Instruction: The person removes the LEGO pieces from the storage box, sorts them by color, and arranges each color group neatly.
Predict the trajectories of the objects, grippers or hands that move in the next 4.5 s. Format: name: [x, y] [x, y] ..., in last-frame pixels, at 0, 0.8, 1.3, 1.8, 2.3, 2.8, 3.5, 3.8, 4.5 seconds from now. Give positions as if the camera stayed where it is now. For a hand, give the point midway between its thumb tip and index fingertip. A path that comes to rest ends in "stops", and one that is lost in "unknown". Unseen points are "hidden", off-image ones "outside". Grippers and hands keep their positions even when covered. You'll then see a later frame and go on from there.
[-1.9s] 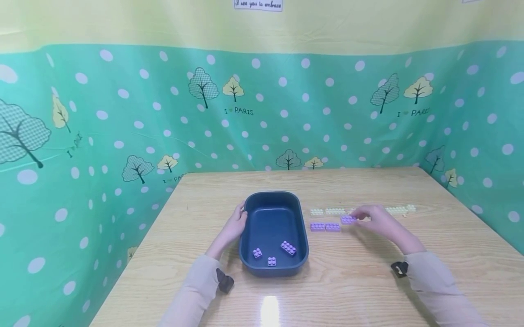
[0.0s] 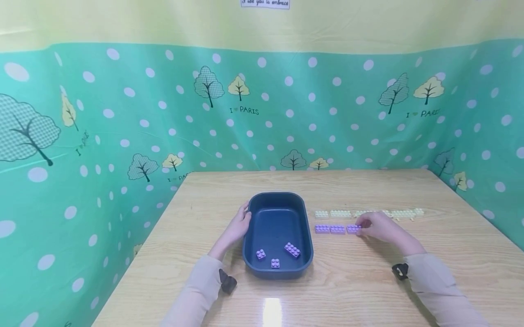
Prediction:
right hand: [355, 233] [355, 220] [338, 214] [307, 216] [285, 230] [279, 243] [282, 248] stops

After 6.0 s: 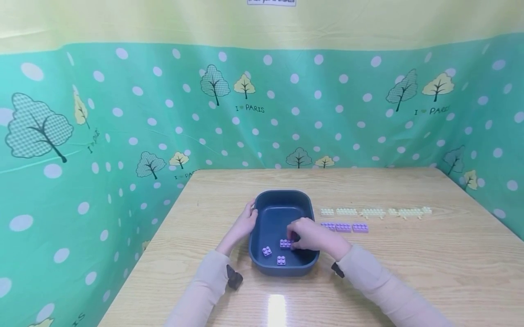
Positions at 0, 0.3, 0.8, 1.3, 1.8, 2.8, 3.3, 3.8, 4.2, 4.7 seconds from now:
long purple LEGO brick: [287, 244] [287, 244] [285, 243] [282, 239] [290, 226] [330, 210] [347, 206] [365, 211] [375, 215] [382, 221]
right hand: [288, 247] [287, 247] [285, 245] [282, 239] [290, 228] [332, 210] [352, 206] [370, 211] [379, 215] [386, 222]

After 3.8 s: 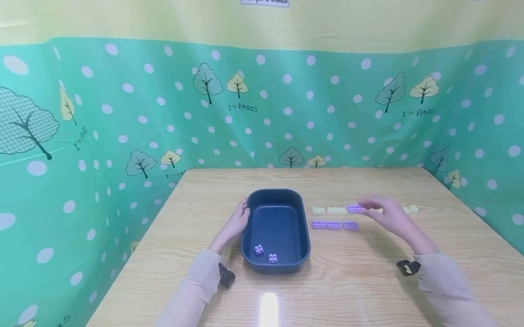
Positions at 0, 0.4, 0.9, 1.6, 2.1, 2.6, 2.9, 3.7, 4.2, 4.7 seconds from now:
long purple LEGO brick: [355, 209] [364, 213] [371, 219] [369, 226] [369, 227] [368, 227] stops
right hand: [360, 209] [368, 213] [375, 220] [372, 226] [371, 229] [370, 230] [371, 227] [328, 202] [302, 205] [285, 216]

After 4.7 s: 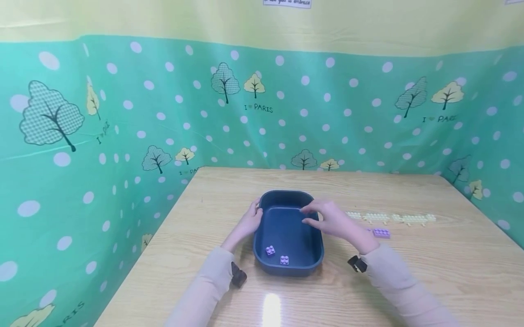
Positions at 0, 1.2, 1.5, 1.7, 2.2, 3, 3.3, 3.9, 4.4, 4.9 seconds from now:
small square purple LEGO brick: [285, 260] [285, 260] [285, 260] [285, 260] [284, 257] [285, 251] [285, 252] [284, 252] [279, 243] [294, 228]
right hand: [300, 218] [276, 250] [276, 254] [277, 257] [278, 258] [281, 254] [281, 254] [281, 253] [275, 247] [291, 230]

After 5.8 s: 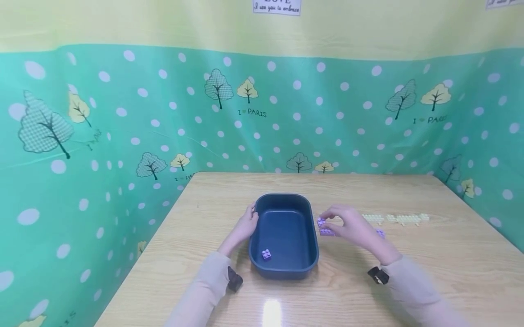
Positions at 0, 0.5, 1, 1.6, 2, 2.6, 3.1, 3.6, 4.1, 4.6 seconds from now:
small square purple LEGO brick: [322, 223] [341, 221] [358, 220] [373, 221] [385, 224] [393, 226] [393, 230] [391, 233] stops
right hand: [320, 224] [339, 223] [357, 221] [374, 223] [386, 225] [391, 229] stops

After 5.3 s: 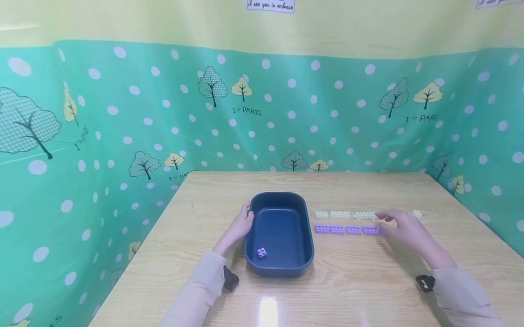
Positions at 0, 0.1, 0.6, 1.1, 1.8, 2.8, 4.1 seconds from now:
right hand: [377, 222] [373, 220] [348, 214] [317, 209] [281, 221] [259, 249] [260, 253]

